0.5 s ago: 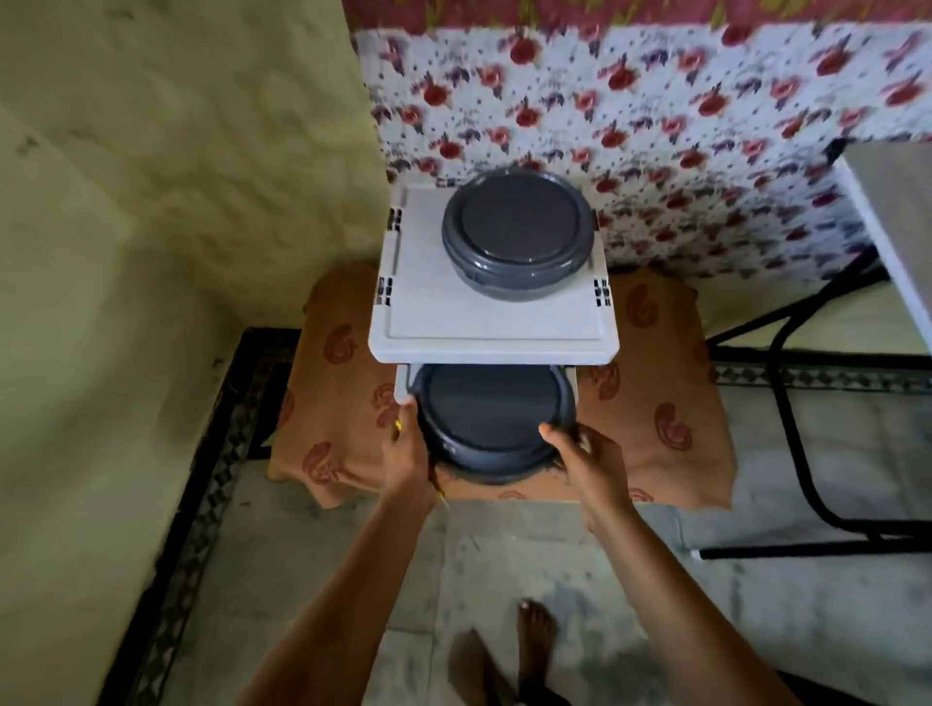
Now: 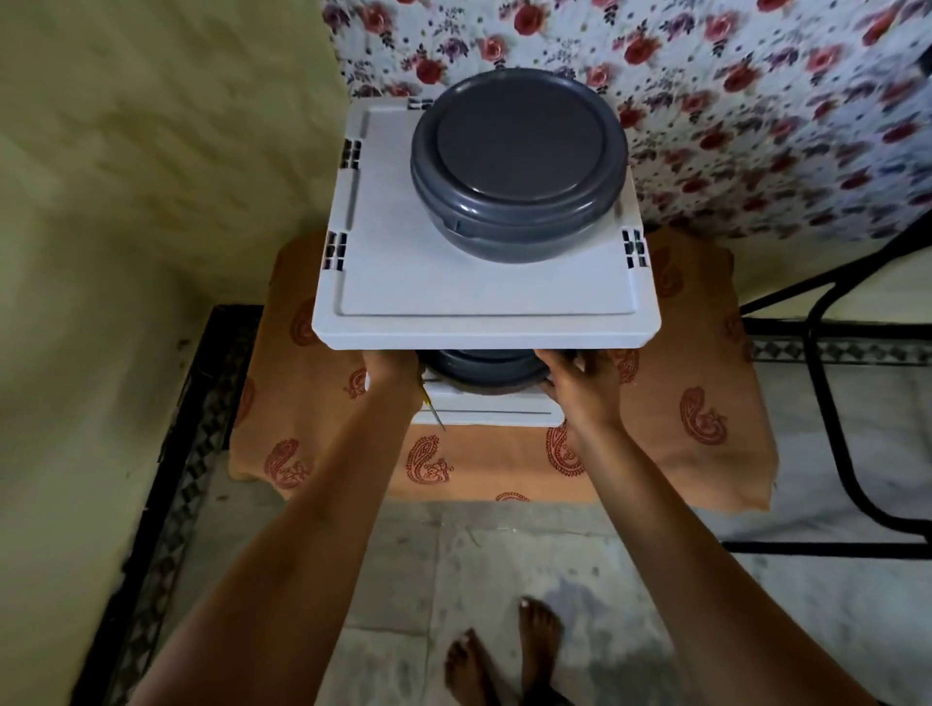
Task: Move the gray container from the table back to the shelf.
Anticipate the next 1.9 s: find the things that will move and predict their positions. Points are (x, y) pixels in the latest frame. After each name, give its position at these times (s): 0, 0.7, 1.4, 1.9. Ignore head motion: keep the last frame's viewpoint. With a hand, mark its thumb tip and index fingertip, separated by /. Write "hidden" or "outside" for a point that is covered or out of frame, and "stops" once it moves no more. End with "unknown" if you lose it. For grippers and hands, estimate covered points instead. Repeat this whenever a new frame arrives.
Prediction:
yellow screwdriver: (428, 402) (380, 434) (330, 219) (377, 230)
left hand: (400, 341)/(405, 339) (349, 375)/(373, 413) (337, 259)/(324, 256) (375, 257)/(360, 268)
right hand: (530, 339)/(549, 328) (540, 429)/(540, 422) (491, 262)/(526, 194) (500, 276)/(528, 208)

